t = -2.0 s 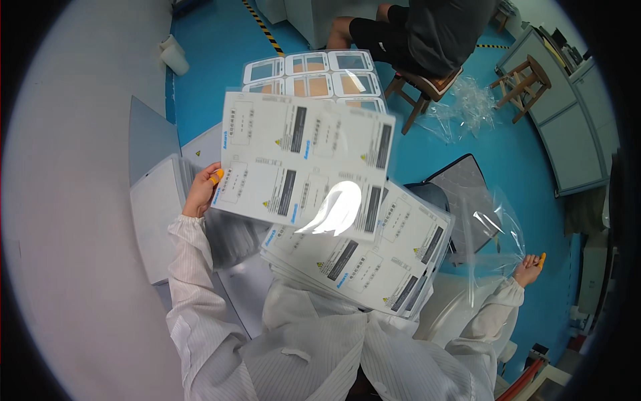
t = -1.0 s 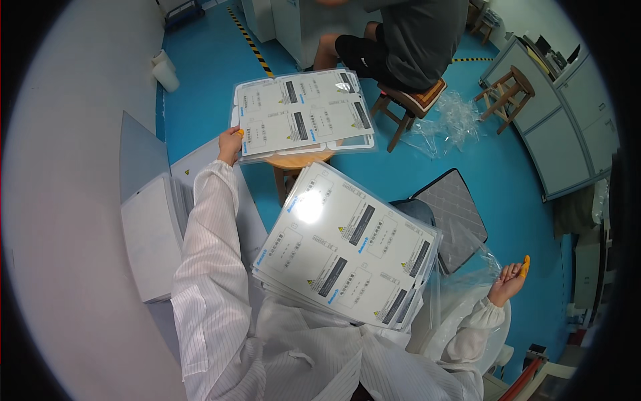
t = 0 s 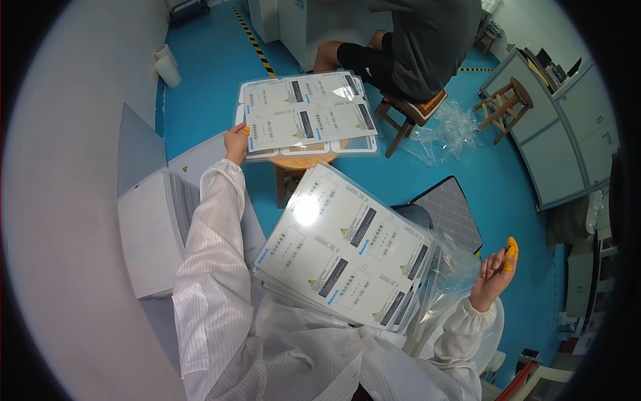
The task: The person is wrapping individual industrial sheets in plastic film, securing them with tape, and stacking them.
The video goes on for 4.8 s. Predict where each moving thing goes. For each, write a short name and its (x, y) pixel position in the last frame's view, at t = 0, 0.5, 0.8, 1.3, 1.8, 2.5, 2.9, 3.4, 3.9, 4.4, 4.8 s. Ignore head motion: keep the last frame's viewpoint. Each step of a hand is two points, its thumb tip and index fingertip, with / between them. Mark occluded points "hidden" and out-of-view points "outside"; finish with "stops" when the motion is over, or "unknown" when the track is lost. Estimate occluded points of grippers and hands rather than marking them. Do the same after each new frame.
printed label sheet: (349, 249) (349, 249) (349, 249) (337, 244) (340, 242) (341, 240) (340, 240) (339, 236) (336, 240) (345, 236) (299, 152)
bunch of clear plastic film: (445, 276) (414, 268) (393, 250) (383, 250) (363, 253) (368, 251) (368, 250) (367, 247) (384, 243) (382, 237) (468, 205)
left hand: (247, 129)/(246, 123) (258, 194)/(266, 181) (249, 271)/(266, 247) (247, 261)/(260, 245) (251, 260)/(264, 249) (254, 258)/(264, 248) (252, 256)/(262, 247) (247, 248)/(253, 234) (254, 253)/(263, 245) (285, 223)/(295, 210) (212, 152)/(218, 147)
right hand: (515, 253)/(510, 239) (462, 236)/(447, 226) (380, 237)/(367, 226) (345, 237)/(335, 232) (257, 284)/(266, 264) (269, 272)/(273, 261) (271, 268)/(273, 259) (273, 269)/(274, 260) (392, 203)/(378, 206) (369, 214)/(365, 223) (524, 245)/(522, 250)

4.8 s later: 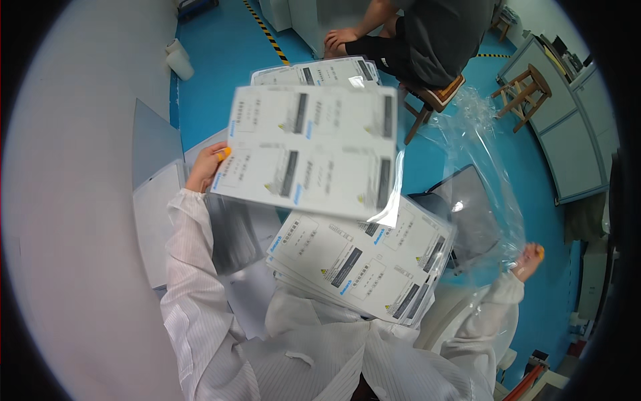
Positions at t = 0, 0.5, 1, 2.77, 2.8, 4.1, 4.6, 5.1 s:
printed label sheet: (312, 148) (315, 100) stops
printed label sheet: (363, 249) (363, 249) (363, 249) (351, 230) (351, 229) (352, 232) (342, 230) (337, 228)
bunch of clear plastic film: (483, 200) (487, 272) (488, 274) (394, 243) (394, 242) (390, 241) (401, 236) (445, 232)
left hand: (227, 152)/(232, 146) (256, 117)/(256, 112) (256, 120)/(251, 117) (276, 243)/(284, 232) (276, 243)/(284, 231) (271, 258)/(284, 239) (263, 258)/(278, 233) (265, 198)/(271, 191)
right hand: (536, 246)/(534, 251) (552, 285)/(544, 288) (552, 287)/(544, 286) (280, 271)/(289, 253) (280, 268)/(290, 250) (288, 267)/(290, 259) (376, 207)/(363, 211) (431, 199)/(425, 209)

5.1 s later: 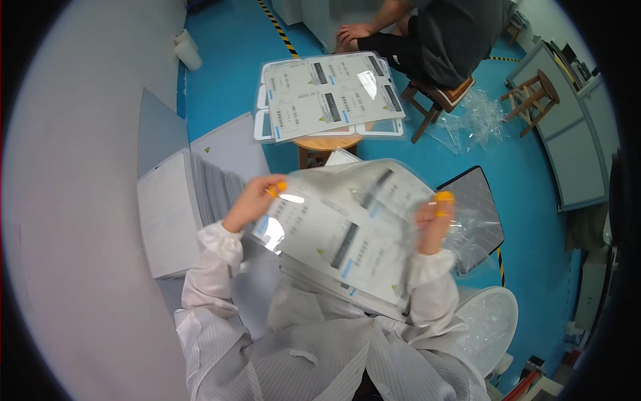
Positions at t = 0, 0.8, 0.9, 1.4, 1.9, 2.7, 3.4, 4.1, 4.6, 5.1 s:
printed label sheet: (351, 221) (338, 94) (336, 94) (332, 92) (332, 92) (332, 92) (332, 92) (332, 92) hidden hidden
printed label sheet: hidden (366, 237) (366, 237) (366, 237) (364, 227) (367, 225) (369, 223) (359, 225) (328, 117) (337, 93)
bunch of clear plastic film: (456, 231) (497, 259) (495, 255) (439, 222) (403, 235) (410, 242) (410, 242) (436, 229) (513, 241) (496, 256)
left hand: (279, 187)/(285, 180) (274, 105)/(268, 102) (269, 106)/(262, 104) (284, 221)/(288, 210) (279, 243)/(288, 228) (283, 235)/(293, 221) (283, 240)/(294, 224) (308, 215)/(317, 204) (251, 134)/(255, 126) (275, 107)/(268, 103)
right hand: (444, 197)/(438, 207) (548, 300)/(544, 297) (549, 297)/(545, 293) (436, 246)/(420, 229) (286, 260)/(291, 246) (291, 256)/(303, 239) (299, 258)/(300, 248) (399, 203)/(393, 209) (548, 266)/(545, 268) (547, 279)/(542, 280)

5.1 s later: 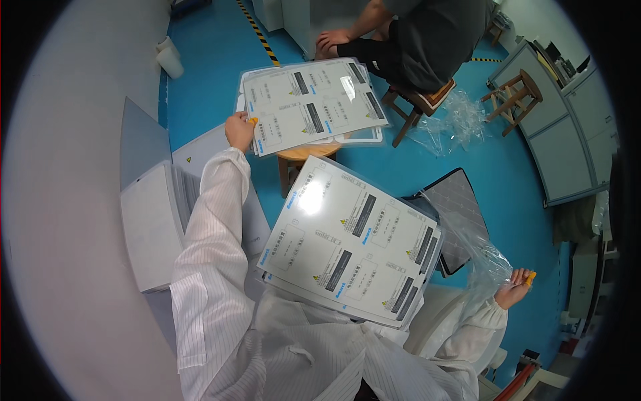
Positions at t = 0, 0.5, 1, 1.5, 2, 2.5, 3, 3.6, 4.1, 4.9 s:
printed label sheet: (351, 241) (351, 241) (333, 237) (336, 236) (337, 234) (344, 228) (347, 230) (331, 230) (305, 156) (309, 104)
bunch of clear plastic film: (479, 256) (460, 249) (386, 246) (392, 247) (398, 248) (398, 243) (401, 245) (409, 224) (481, 208) (482, 270)
left hand: (252, 119)/(245, 114) (263, 211)/(265, 205) (270, 243)/(275, 236) (272, 242)/(277, 236) (272, 241)/(278, 233) (266, 248)/(279, 234) (267, 255)/(282, 235) (278, 230)/(290, 212) (228, 154)/(236, 149) (248, 117)/(235, 109)
right hand: (532, 274)/(527, 276) (406, 240)/(407, 232) (267, 286)/(274, 264) (277, 274)/(287, 256) (285, 266)/(292, 255) (299, 250)/(299, 246) (294, 260)/(290, 251) (370, 207)/(364, 212) (523, 242)/(519, 246) (540, 270)/(533, 271)

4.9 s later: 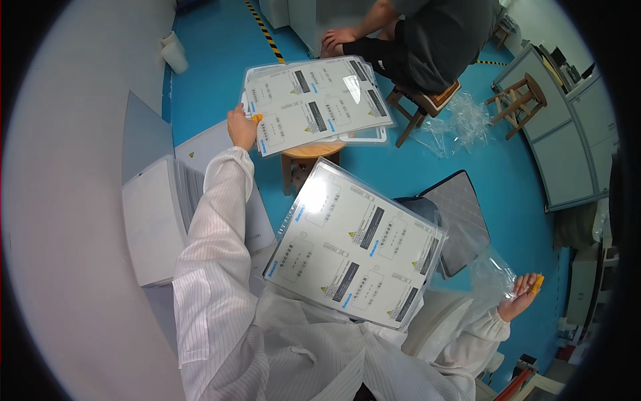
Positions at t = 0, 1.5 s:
printed label sheet: (355, 248) (332, 239)
bunch of clear plastic film: (483, 276) (419, 252)
left hand: (254, 113)/(242, 105) (275, 242)/(281, 220)
right hand: (541, 278)/(534, 279) (323, 252)/(327, 249)

